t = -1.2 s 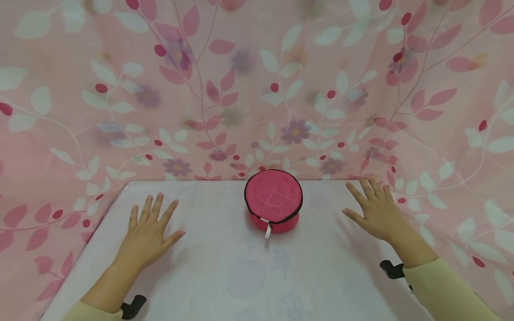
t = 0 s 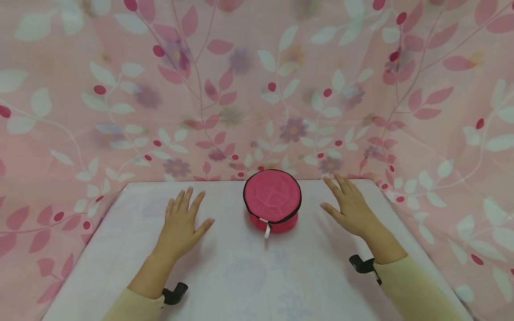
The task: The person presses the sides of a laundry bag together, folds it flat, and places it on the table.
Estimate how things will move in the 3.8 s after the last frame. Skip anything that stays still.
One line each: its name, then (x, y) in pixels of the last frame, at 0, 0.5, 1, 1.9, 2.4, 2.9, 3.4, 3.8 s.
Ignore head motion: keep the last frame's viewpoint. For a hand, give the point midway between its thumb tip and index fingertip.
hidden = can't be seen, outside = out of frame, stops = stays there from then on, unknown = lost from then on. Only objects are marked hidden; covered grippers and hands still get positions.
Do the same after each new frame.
left hand: (206, 207) (216, 202) (224, 196) (238, 191) (242, 187) (246, 187) stops
right hand: (323, 193) (313, 191) (305, 188) (298, 183) (295, 184) (293, 188) stops

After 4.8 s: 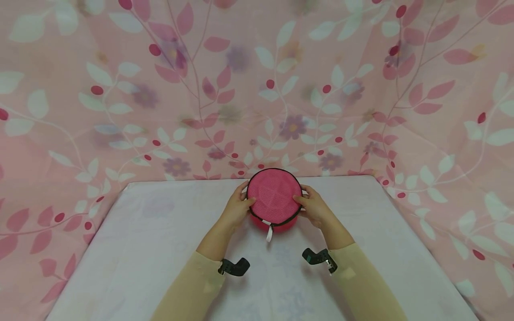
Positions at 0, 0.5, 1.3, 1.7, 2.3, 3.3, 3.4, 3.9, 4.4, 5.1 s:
right hand: (292, 191) (291, 184) (286, 182) (283, 177) (280, 178) (283, 187) stops

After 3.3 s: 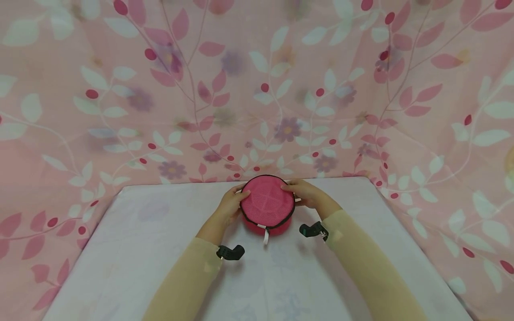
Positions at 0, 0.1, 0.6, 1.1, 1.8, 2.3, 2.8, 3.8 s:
left hand: (247, 187) (247, 187) (247, 188) (244, 192) (245, 191) (244, 193) (244, 194) (246, 198)

